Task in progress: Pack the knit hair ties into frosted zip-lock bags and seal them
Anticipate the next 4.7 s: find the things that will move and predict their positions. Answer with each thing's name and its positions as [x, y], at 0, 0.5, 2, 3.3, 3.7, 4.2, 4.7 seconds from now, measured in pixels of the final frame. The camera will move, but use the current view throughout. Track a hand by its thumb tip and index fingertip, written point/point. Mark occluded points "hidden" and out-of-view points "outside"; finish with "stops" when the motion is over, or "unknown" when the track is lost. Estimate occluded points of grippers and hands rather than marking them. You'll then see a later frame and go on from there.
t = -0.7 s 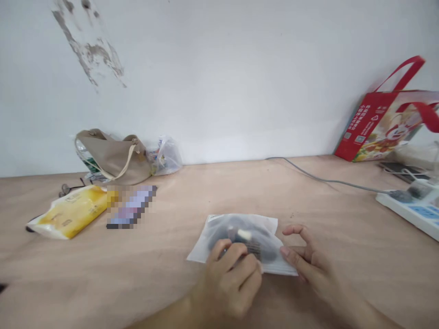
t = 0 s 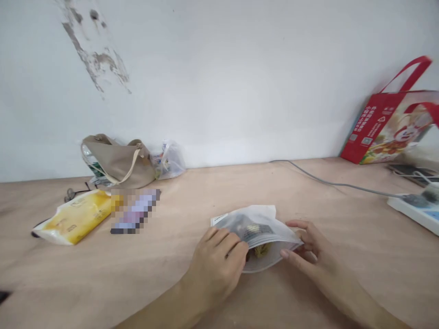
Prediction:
frosted zip-lock bag: [255, 238] [256, 242] [249, 230] [251, 239] [245, 228] [245, 237] [251, 253]
bunch of knit hair ties: [255, 242] [254, 246] [251, 258] [251, 304] [251, 301] [253, 305] [253, 305]
left hand: [244, 247]/[248, 256] [234, 224]/[232, 219] [211, 220]/[210, 222] [207, 232]/[213, 220] [207, 221]/[216, 218] [213, 226]/[225, 226] [216, 237]/[228, 248]
right hand: [281, 248]/[286, 226] [282, 262]/[275, 227] [288, 227]/[283, 231] [300, 237]/[294, 248] [285, 229]/[277, 236] [276, 237]/[273, 259] [279, 255]/[271, 276]

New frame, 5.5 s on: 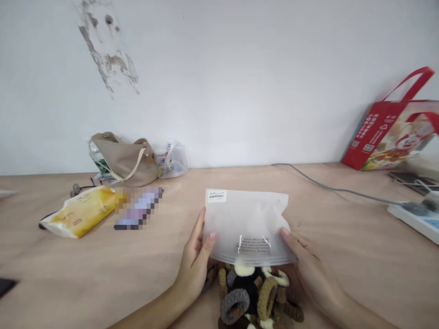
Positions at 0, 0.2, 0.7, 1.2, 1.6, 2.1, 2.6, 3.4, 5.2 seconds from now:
frosted zip-lock bag: [247, 227] [249, 223] [246, 226] [245, 227] [246, 220] [244, 223] [245, 218] [248, 230] [248, 230]
left hand: [213, 229]/[203, 209] [210, 224]/[209, 208] [211, 225]/[213, 213] [213, 224]/[219, 210] [217, 216]/[224, 206] [226, 220]/[234, 215] [233, 231]/[231, 205] [216, 305]/[230, 298] [241, 279]/[259, 275]

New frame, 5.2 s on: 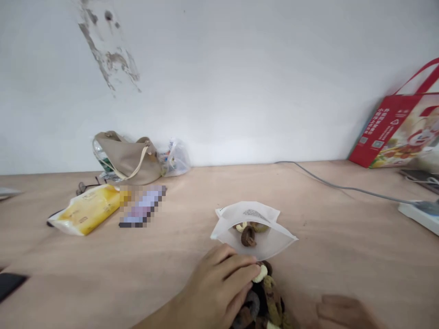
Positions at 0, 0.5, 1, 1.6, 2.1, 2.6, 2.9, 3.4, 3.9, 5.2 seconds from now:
left hand: [246, 278]/[264, 274] [243, 273]/[255, 266] [256, 321]/[261, 318] [247, 266]/[254, 256] [234, 273]/[240, 277] [256, 298]/[260, 297] [247, 278]/[253, 277] [249, 276]/[253, 267] [243, 257]/[244, 259] [237, 265]/[240, 270]

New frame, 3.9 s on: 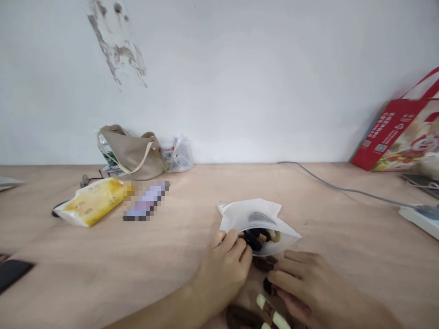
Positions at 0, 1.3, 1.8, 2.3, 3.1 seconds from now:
left hand: [246, 252]/[247, 255] [240, 260]/[243, 264] [247, 275]/[258, 279] [238, 252]/[249, 252] [233, 247]/[238, 256]
right hand: [281, 292]/[280, 299] [281, 287]/[271, 287] outside [280, 304]/[281, 320] [259, 271]/[249, 264]

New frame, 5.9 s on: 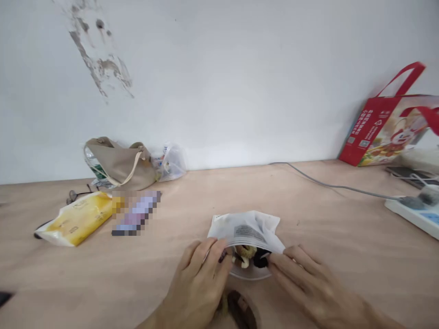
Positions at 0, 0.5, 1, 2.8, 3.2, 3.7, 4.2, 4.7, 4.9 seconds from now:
frosted zip-lock bag: [246, 241] [247, 241] [247, 241] [256, 275] [242, 260] [265, 257] [256, 288] stops
bunch of knit hair ties: [247, 253] [245, 254] [245, 254] [253, 280] [245, 259] [250, 273] [256, 290] [258, 295] [259, 294]
left hand: [226, 266]/[232, 261] [227, 310]/[221, 310] [221, 289]/[227, 283] [218, 302]/[223, 277] [208, 261]/[207, 249] [202, 263]/[207, 276] [229, 320]/[226, 245] outside/[254, 257] outside/[258, 251]

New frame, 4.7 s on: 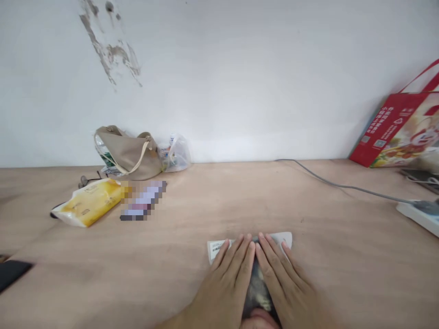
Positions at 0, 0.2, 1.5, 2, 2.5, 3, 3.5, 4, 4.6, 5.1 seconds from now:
frosted zip-lock bag: [252, 274] [254, 276] [259, 275] [233, 258] [242, 249] [254, 243] [253, 236] [253, 227] [250, 211] [249, 199]
bunch of knit hair ties: [257, 285] [259, 284] [259, 276] [235, 253] [241, 246] [250, 239] [253, 237] [253, 232] [258, 270] [255, 266]
left hand: [269, 326]/[255, 249] outside/[259, 244] [244, 287]/[250, 269] [275, 279]/[278, 289] [248, 268]/[251, 273] [203, 235]/[203, 251] [224, 227]/[220, 242] [215, 222]/[217, 230] [210, 207]/[209, 220] [218, 195]/[220, 200]

